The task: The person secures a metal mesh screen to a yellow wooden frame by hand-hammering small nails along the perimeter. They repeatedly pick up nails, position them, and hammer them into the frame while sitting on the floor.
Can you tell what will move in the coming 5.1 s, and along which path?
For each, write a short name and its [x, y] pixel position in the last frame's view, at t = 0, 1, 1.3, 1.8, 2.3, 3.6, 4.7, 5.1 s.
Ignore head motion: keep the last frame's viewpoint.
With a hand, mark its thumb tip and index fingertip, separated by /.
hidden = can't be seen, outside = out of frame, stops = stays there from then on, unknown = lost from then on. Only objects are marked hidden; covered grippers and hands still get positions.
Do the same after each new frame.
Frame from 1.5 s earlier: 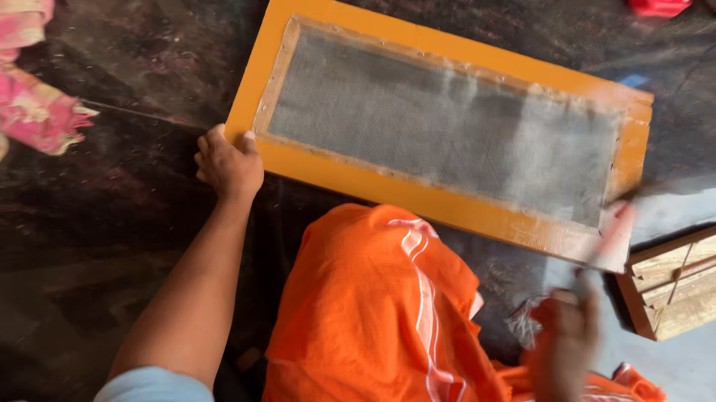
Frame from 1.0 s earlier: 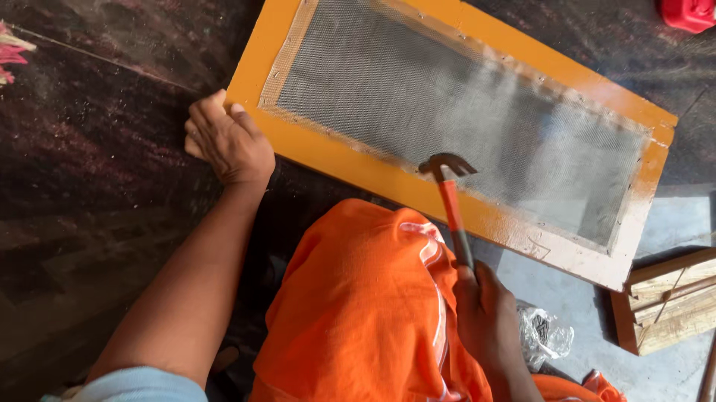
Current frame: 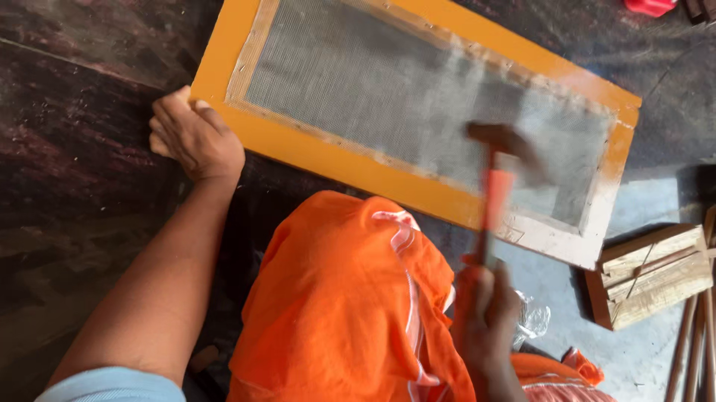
claw hammer with orange and black handle: [494, 199] [385, 175] [381, 178] [401, 159] [378, 130] [322, 50] outside outside
left hand: [205, 102]/[189, 90] [207, 110]/[190, 97] [206, 110]/[189, 95] [211, 115]/[194, 100] [214, 119]/[194, 104] stops
right hand: [480, 279]/[467, 275] [413, 215]/[417, 225] [419, 209]/[424, 208] [421, 204]/[430, 215] [403, 186]/[409, 198] [327, 110]/[341, 124] [342, 40]/[352, 72] [351, 36]/[363, 54]

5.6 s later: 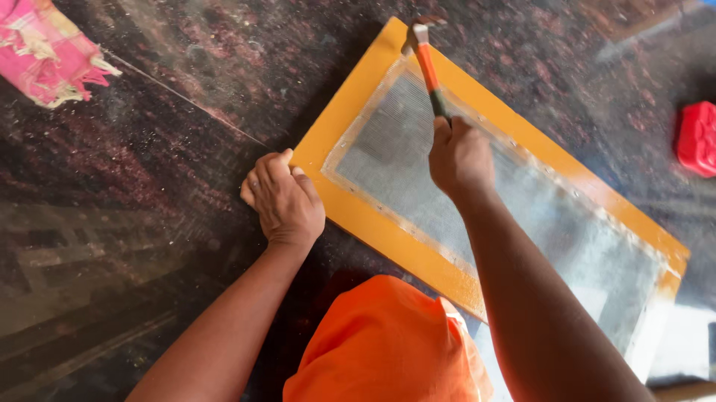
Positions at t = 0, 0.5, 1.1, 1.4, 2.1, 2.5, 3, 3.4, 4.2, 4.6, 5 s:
claw hammer with orange and black handle: [428, 73] [471, 111] [496, 152] [602, 128] [541, 172] [679, 196] [655, 200] [596, 243] outside [654, 282] [666, 292]
left hand: [299, 173]/[286, 154] [298, 173]/[287, 154] [297, 173]/[288, 155] [295, 172]/[286, 155] [292, 170]/[284, 154] [291, 169]/[283, 156] [288, 174]/[281, 159] [287, 175]/[281, 160] [282, 177]/[281, 163] [283, 178]/[279, 164] [288, 174]/[277, 160]
right hand: [440, 120]/[444, 140] [476, 157]/[473, 176] [507, 191]/[505, 198] [567, 200]/[548, 204] [546, 220]/[540, 230] [624, 252]/[599, 247] [613, 263]/[592, 263] [587, 279]/[574, 288] [686, 319]/[658, 316] [633, 315]/[612, 319] [664, 326]/[652, 332]

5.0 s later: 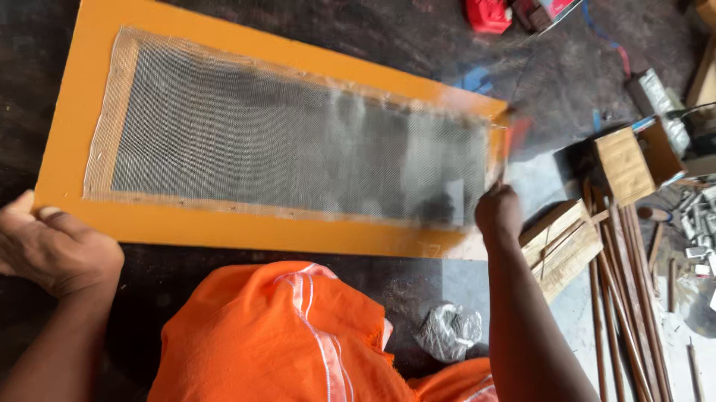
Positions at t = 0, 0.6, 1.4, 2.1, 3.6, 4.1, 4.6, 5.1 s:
claw hammer with orange and black handle: [510, 145] [577, 154] [550, 171] [595, 185] [593, 240] [544, 264] [427, 329] [428, 286]
left hand: [55, 215]/[37, 204] [46, 209]/[29, 201] [51, 212]/[40, 210] [50, 208]/[46, 213] [52, 206]/[53, 213] [62, 199]/[53, 207] [105, 164]/[91, 171] [325, 269]/[299, 239]
right hand: [516, 177]/[514, 186] [533, 196]/[524, 198] [537, 217]/[518, 226] [543, 228]/[527, 230] [555, 287]/[533, 284] [517, 302]/[497, 302] [453, 379]/[456, 360] [470, 283]/[477, 268]

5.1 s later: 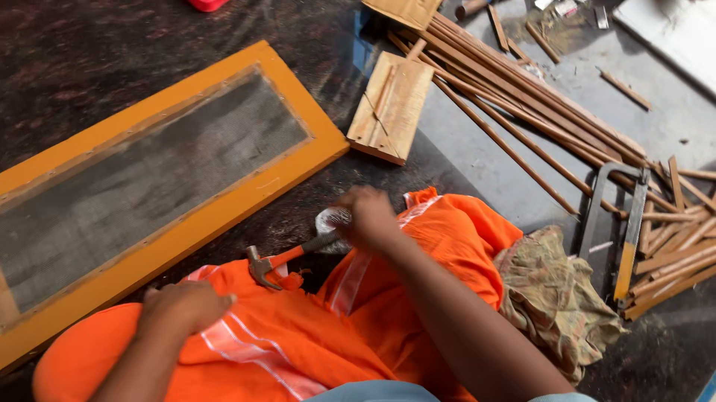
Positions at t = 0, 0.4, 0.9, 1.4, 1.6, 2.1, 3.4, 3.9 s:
claw hammer with orange and black handle: [293, 254] [282, 266] stops
long thin wooden beading strip: [526, 121] [526, 121] [526, 121] [503, 136] [498, 150] [483, 163] [181, 207] [147, 241]
left hand: [225, 297]/[201, 290] [217, 312]/[217, 313] [206, 320]/[203, 325] [205, 318]/[205, 322] [202, 322]/[201, 326] [201, 321]/[203, 323] [100, 266]/[102, 255] [83, 306]/[65, 285]
right hand: [333, 224]/[334, 208] [500, 172]/[508, 169] [518, 163]/[533, 149] [518, 169]/[526, 161] [512, 161]/[520, 163] [507, 184]/[509, 182] [368, 152]/[368, 140] [325, 172]/[328, 160]

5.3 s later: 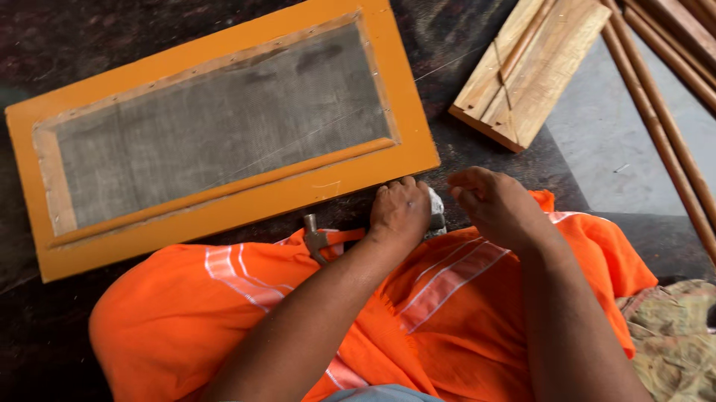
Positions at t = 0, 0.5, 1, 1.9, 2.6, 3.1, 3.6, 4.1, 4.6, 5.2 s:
claw hammer with orange and black handle: [349, 236] [349, 236] [349, 236] [349, 236] [349, 236] [349, 236] [349, 236] [349, 236] [349, 236] [372, 261]
long thin wooden beading strip: [227, 190] [227, 190] [226, 188] [250, 186] [250, 186] [253, 187] [262, 180] [272, 197] [258, 205] [229, 219]
left hand: [417, 197]/[413, 195] [400, 195]/[405, 194] [343, 156]/[336, 142] [424, 191]/[427, 193] [421, 199]/[418, 196] [419, 212]/[419, 210] [393, 199]/[393, 187] [355, 177]/[358, 174] [350, 180]/[350, 177] [388, 175]/[388, 176]
right hand: [456, 191]/[453, 180] [455, 199]/[456, 188] [441, 213]/[441, 204] [454, 206]/[455, 204] [446, 207]/[447, 205] [436, 173]/[436, 144] [429, 152]/[416, 147] [425, 166]/[417, 161] [436, 163]/[430, 157] [413, 248]/[409, 238]

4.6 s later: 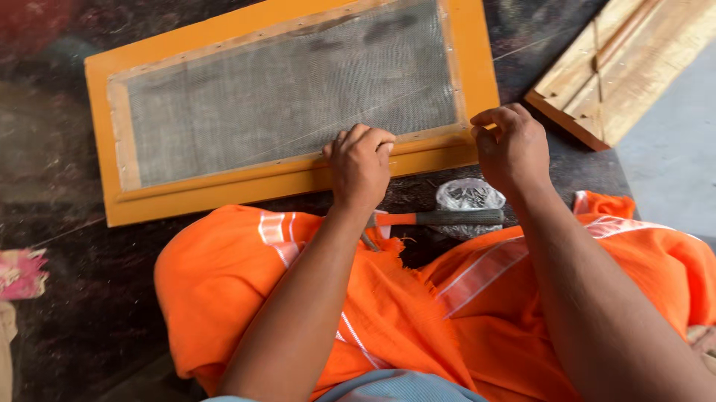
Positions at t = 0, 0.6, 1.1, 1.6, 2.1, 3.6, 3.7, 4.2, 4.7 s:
claw hammer with orange and black handle: [412, 219] [408, 225] [442, 275] [470, 188] [445, 171] [519, 153] [519, 153] [516, 145] [514, 148]
long thin wooden beading strip: [296, 168] [269, 180] [259, 187] [246, 192] [246, 187] [253, 181] [258, 179] [269, 168] [277, 165]
left hand: [389, 146]/[389, 142] [428, 143]/[427, 144] [424, 139]/[422, 140] [421, 140]/[419, 142] [421, 137]/[417, 137] [415, 141]/[416, 130] [417, 138]/[415, 125] [420, 137]/[423, 121] [423, 136]/[425, 123]
right hand: [480, 132]/[473, 125] [448, 218]/[445, 208] [510, 332]/[509, 301] [498, 257]/[487, 256] [465, 229]/[468, 224] [512, 214]/[493, 214] [511, 215]/[493, 211] [509, 216]/[491, 215] [512, 222]/[496, 216]

